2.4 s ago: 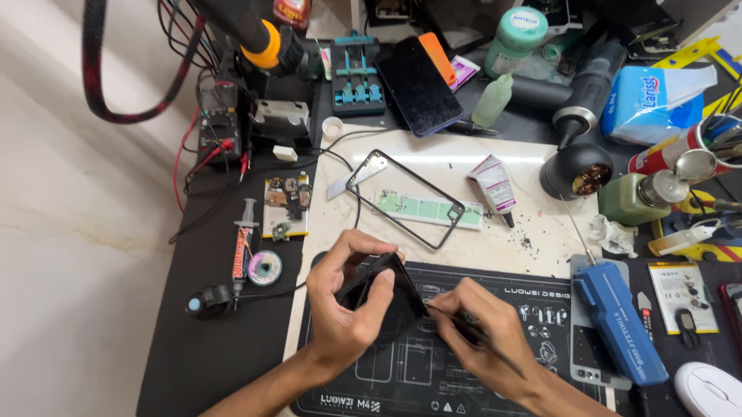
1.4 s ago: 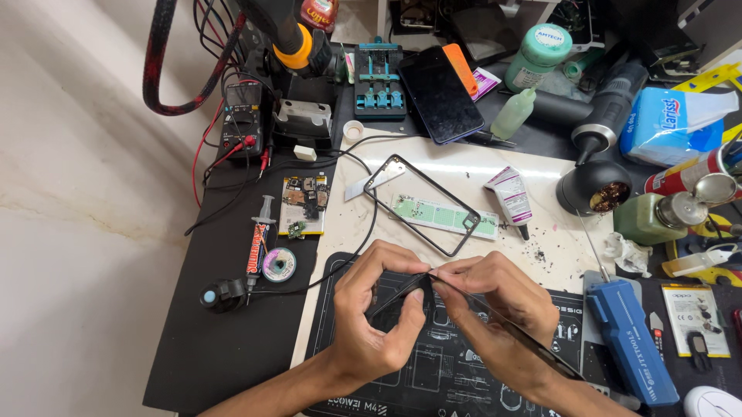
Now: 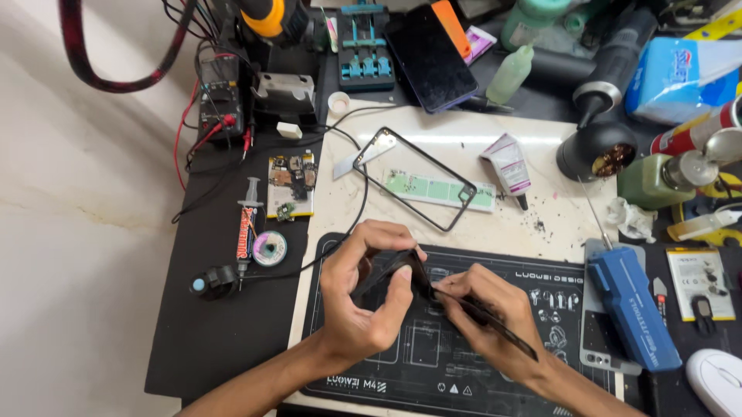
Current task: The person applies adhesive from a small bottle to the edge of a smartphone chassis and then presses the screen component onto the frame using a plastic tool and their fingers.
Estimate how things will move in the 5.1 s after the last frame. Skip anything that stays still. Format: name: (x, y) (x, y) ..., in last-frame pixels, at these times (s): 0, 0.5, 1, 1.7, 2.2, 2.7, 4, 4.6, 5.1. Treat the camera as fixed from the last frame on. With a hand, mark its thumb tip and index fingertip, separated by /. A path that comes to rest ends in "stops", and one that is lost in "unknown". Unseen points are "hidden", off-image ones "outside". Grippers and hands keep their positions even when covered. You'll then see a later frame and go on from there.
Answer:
flat metal pry tool with black handle: (485, 321) (509, 305) (501, 308) (499, 318) (492, 321) (486, 322) (502, 314) (495, 317) (486, 320)
right hand: (444, 304)/(449, 295) (440, 286)/(439, 268) (432, 283)/(434, 263) (428, 288)/(435, 276) (434, 298)/(440, 292) (438, 308)/(450, 303) (429, 283)/(433, 266) (432, 293)/(439, 286) (433, 296)/(444, 295)

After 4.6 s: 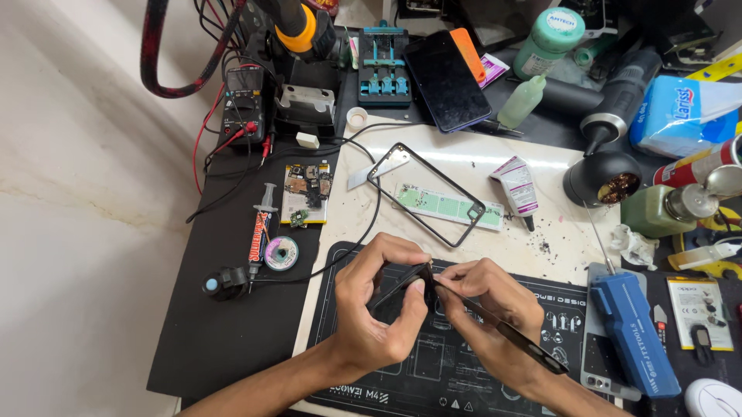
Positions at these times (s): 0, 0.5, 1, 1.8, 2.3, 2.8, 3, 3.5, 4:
black smartphone: (402, 294) (401, 294) (405, 295) (403, 299) (403, 299) (401, 291) (397, 295) (384, 286) (379, 289)
flat metal pry tool with black handle: (502, 327) (491, 330) (511, 329) (513, 321) (508, 327) (493, 329) (487, 331) (502, 296) (486, 296)
left hand: (416, 284)/(418, 263) (414, 279)/(416, 257) (418, 285)/(419, 262) (416, 294)/(417, 270) (418, 293)/(419, 268) (408, 280)/(410, 259) (400, 269)/(399, 249) (383, 251)/(385, 234) (395, 277)/(397, 254)
right hand: (441, 300)/(448, 294) (440, 304)/(452, 303) (451, 310)/(460, 305) (441, 293)/(443, 278) (440, 296)/(444, 287) (442, 306)/(458, 306) (442, 310)/(457, 309) (441, 276)/(443, 265) (423, 275)/(424, 260)

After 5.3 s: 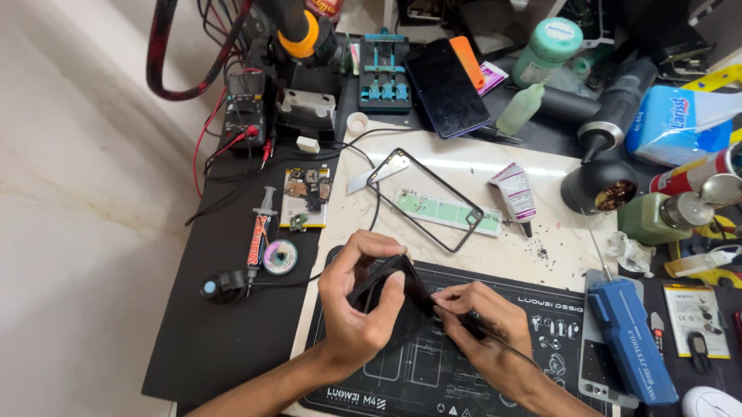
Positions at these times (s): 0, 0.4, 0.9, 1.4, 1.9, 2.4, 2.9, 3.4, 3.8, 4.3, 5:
black smartphone: (390, 291) (391, 299) (389, 298) (393, 298) (392, 297) (386, 295) (393, 295) (400, 326) (417, 332) (418, 325) (418, 313)
flat metal pry tool with black handle: (485, 331) (482, 325) (480, 315) (487, 335) (487, 323) (475, 327) (538, 306) (497, 308) (497, 308) (497, 308) (522, 296)
left hand: (396, 275)/(396, 253) (394, 271)/(394, 251) (395, 271)/(395, 253) (393, 268)/(393, 251) (397, 276)/(399, 256) (389, 264)/(388, 249) (393, 263)/(397, 247) (379, 278)/(395, 258) (416, 290)/(419, 268) (440, 309)/(449, 292) (475, 349)/(487, 297)
right hand: (442, 318)/(450, 312) (426, 294)/(426, 278) (424, 283)/(425, 272) (439, 316)/(443, 308) (422, 278)/(427, 262) (431, 302)/(434, 294) (467, 305)/(469, 306) (501, 334)/(519, 281) (468, 346)/(475, 314) (532, 288)/(540, 292) (518, 323)/(526, 307)

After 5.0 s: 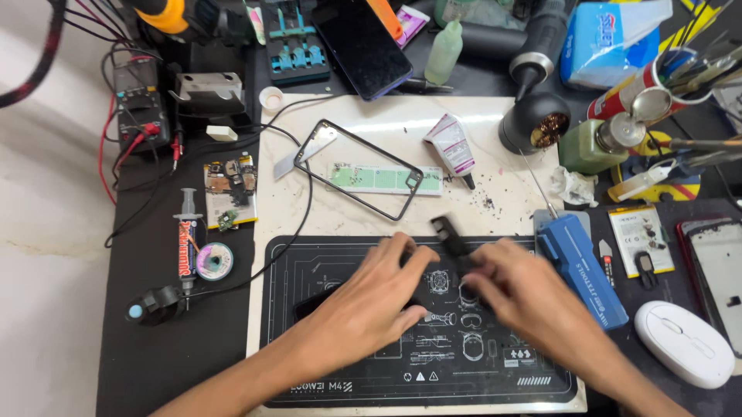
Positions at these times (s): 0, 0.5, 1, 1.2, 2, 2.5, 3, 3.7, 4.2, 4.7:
black smartphone: (359, 295) (387, 300) (391, 302) (391, 303) (385, 305) (385, 305) (386, 306) (415, 341) (389, 316) (387, 317)
flat metal pry tool with black handle: (460, 257) (528, 316) (509, 316) (509, 317) (493, 327) (489, 319) (488, 314) (579, 312) (499, 302) (492, 303)
left hand: (421, 320)/(428, 265) (429, 324)/(398, 257) (428, 323)/(399, 256) (428, 322)/(399, 255) (426, 325)/(396, 259) (428, 323)/(396, 259) (429, 324)/(397, 258) (449, 375)/(420, 291) (430, 347)/(408, 268) (430, 349)/(407, 269)
right hand: (466, 284)/(472, 265) (475, 310)/(477, 294) (465, 309)/(470, 304) (464, 310)/(469, 303) (457, 311)/(462, 308) (453, 299)/(456, 294) (451, 297)/(454, 288) (521, 284)/(534, 279) (450, 293)/(457, 290) (448, 297)/(455, 295)

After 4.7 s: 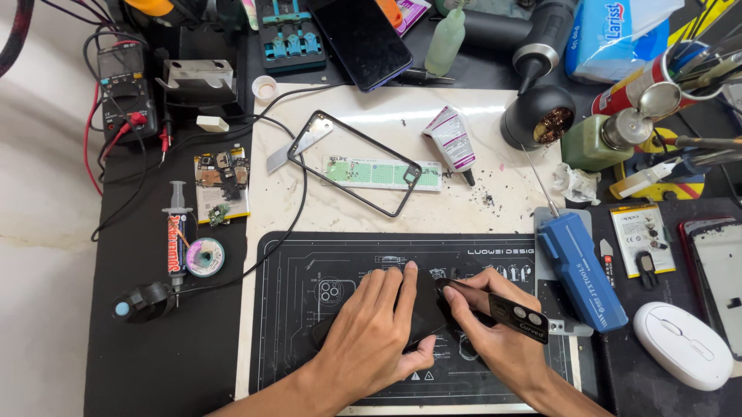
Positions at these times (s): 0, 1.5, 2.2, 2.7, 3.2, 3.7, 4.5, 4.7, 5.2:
black smartphone: (385, 316) (385, 300) (385, 279) stops
flat metal pry tool with black handle: (494, 305) (518, 294) (497, 309) (495, 318) (492, 330) (476, 328) (415, 258) (415, 246) (467, 301)
left hand: (428, 349)/(406, 267) (412, 367)/(379, 256) (419, 354)/(382, 250) (420, 352)/(386, 247) (419, 350)/(384, 248) (417, 350)/(381, 249) (416, 349)/(362, 250) (413, 345)/(361, 262) (414, 345)/(361, 266)
right hand: (447, 296)/(455, 295) (471, 295)/(475, 290) (450, 308)/(456, 300) (451, 312)/(456, 306) (450, 316)/(456, 312) (435, 306)/(439, 301) (383, 243)/(390, 239) (382, 237)/(389, 237) (429, 291)/(431, 289)

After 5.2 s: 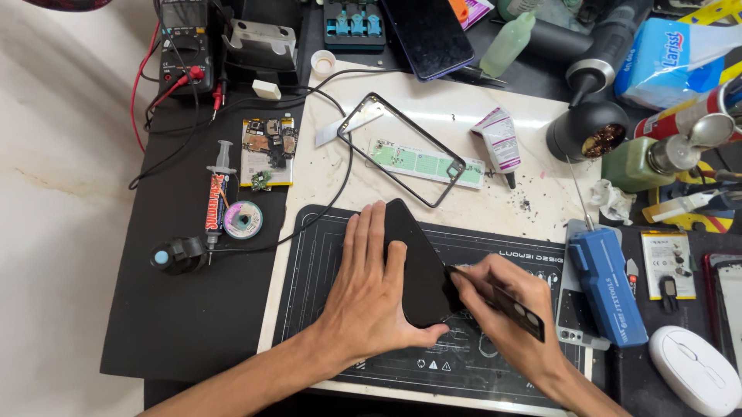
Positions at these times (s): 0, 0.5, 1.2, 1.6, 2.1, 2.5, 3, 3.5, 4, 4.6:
flat metal pry tool with black handle: (497, 297) (513, 331) (472, 270) (467, 254) (504, 311) (506, 318) (509, 328) (494, 305) (458, 247) (491, 292)
right hand: (459, 283)/(461, 281) (475, 311)/(476, 308) (438, 250)/(446, 246) (433, 246)/(439, 245) (466, 294)/(469, 289) (467, 301)/(477, 298) (468, 299)/(478, 300) (459, 285)/(465, 280) (425, 230)/(433, 229) (455, 278)/(462, 276)

